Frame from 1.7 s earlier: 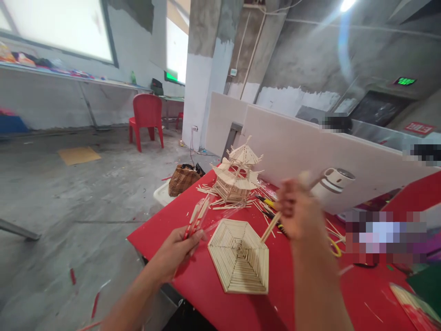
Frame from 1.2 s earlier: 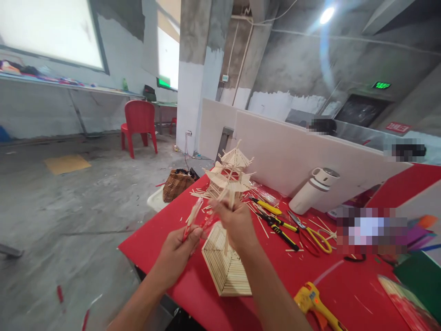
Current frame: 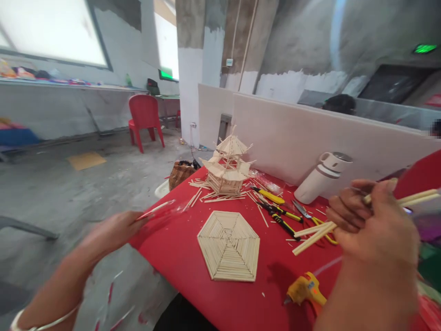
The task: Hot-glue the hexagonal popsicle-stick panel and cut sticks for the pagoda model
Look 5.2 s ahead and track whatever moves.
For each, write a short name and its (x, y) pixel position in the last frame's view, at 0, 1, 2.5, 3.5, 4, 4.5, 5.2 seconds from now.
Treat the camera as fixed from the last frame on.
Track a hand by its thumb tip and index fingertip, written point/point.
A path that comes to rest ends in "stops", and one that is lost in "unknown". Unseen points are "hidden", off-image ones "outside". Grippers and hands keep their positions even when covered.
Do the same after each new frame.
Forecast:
bundle of bare wooden sticks: (358, 210) (232, 201) (233, 199) (232, 198) (231, 196) (231, 195) (230, 200)
chopsticks in clear red-printed wrapper: (150, 212) (190, 193) stops
left hand: (142, 226)/(132, 237) (226, 218)/(230, 220) (227, 212)/(228, 222) (226, 213)/(226, 218) (225, 212)/(223, 220) stops
right hand: (393, 172)/(361, 189) (220, 191)/(222, 199) (223, 201)/(224, 201) (227, 194)/(225, 197) (225, 193)/(225, 195) (226, 197)/(226, 198) (222, 200)/(224, 199)

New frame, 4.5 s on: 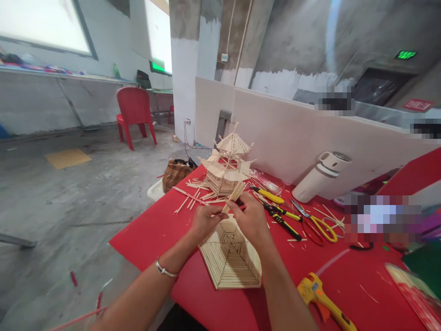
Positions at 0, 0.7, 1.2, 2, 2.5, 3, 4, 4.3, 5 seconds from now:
bundle of bare wooden sticks: (234, 198) (232, 203) (231, 200) (230, 198) (229, 195) (228, 187) (230, 184) stops
left hand: (228, 216)/(223, 222) (226, 217)/(224, 224) (225, 216)/(225, 222) (223, 218)/(221, 223) (223, 214)/(225, 215) (220, 204)/(221, 204) (219, 199)/(218, 197) (218, 197)/(218, 195) (217, 193)/(219, 194)
right hand: (229, 200)/(228, 201) (224, 203)/(227, 202) (227, 200)/(226, 203) (224, 201)/(223, 198) (225, 198)/(222, 196) (225, 187)/(226, 187) (229, 181)/(230, 184) stops

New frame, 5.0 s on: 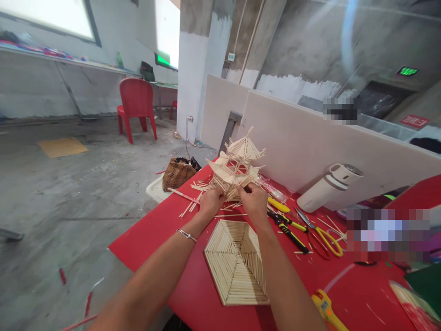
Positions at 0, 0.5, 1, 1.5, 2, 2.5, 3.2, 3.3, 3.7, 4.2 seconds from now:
bundle of bare wooden sticks: (238, 187) (239, 186) (239, 186) (256, 189) (266, 196) (264, 194) (264, 195) (264, 195) (263, 195) (287, 184)
left hand: (224, 197)/(226, 199) (235, 189)/(237, 191) (235, 189)/(236, 191) (234, 189)/(236, 190) (233, 187)/(233, 187) (235, 185)/(233, 185) (236, 186)/(234, 186) (236, 186)/(233, 186) (236, 186)/(234, 186) (227, 185)/(224, 183)
right hand: (238, 186)/(240, 190) (238, 186)/(239, 190) (237, 186)/(238, 190) (253, 188)/(253, 185) (268, 192)/(266, 190) (262, 190)/(258, 192) (262, 191)/(259, 192) (262, 191)/(258, 192) (261, 192)/(258, 193) (285, 186)/(273, 187)

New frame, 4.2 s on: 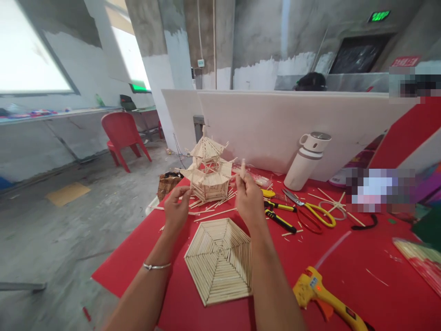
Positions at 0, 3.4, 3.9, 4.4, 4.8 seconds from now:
wooden stick pagoda model: (209, 168) (205, 169) (204, 170) (196, 172) (201, 172)
left hand: (191, 191)/(189, 190) (196, 171)/(197, 175) (199, 173)/(199, 178) (201, 171)/(198, 181) (199, 170)/(198, 183)
right hand: (239, 177)/(232, 181) (200, 156)/(208, 153) (200, 156)/(209, 155) unknown

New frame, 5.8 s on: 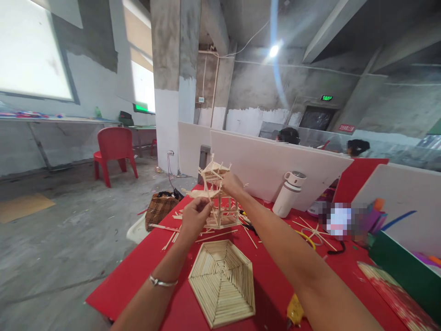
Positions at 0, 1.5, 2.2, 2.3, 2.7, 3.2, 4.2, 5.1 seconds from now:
bundle of bare wooden sticks: hidden (268, 221) (249, 219) (249, 218) (247, 221) (242, 213) (233, 206) (232, 201)
wooden stick pagoda model: (217, 195) (217, 186) stops
left hand: (215, 203)/(210, 207) (246, 225)/(243, 227) (245, 225)/(245, 228) (244, 225)/(244, 227) (246, 230)/(243, 235) (240, 226)/(240, 229) (226, 218)/(228, 221) (229, 213)/(231, 215)
right hand: (216, 183)/(219, 185) (258, 210)/(262, 224) (245, 223)/(245, 224) (246, 221)/(245, 220) (244, 225)/(244, 224) (240, 216)/(241, 218) (231, 204)/(231, 205) (229, 203)/(227, 204)

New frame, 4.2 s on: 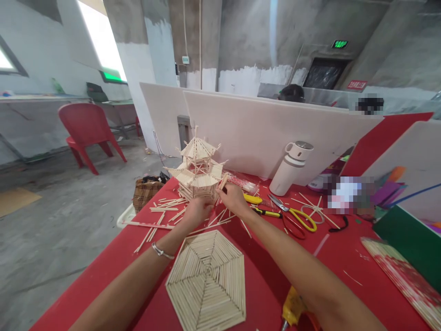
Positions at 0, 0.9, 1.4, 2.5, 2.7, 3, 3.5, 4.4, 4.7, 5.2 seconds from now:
bundle of bare wooden sticks: (220, 192) (218, 187) stops
left hand: (212, 207)/(214, 209) (216, 200)/(218, 201) stops

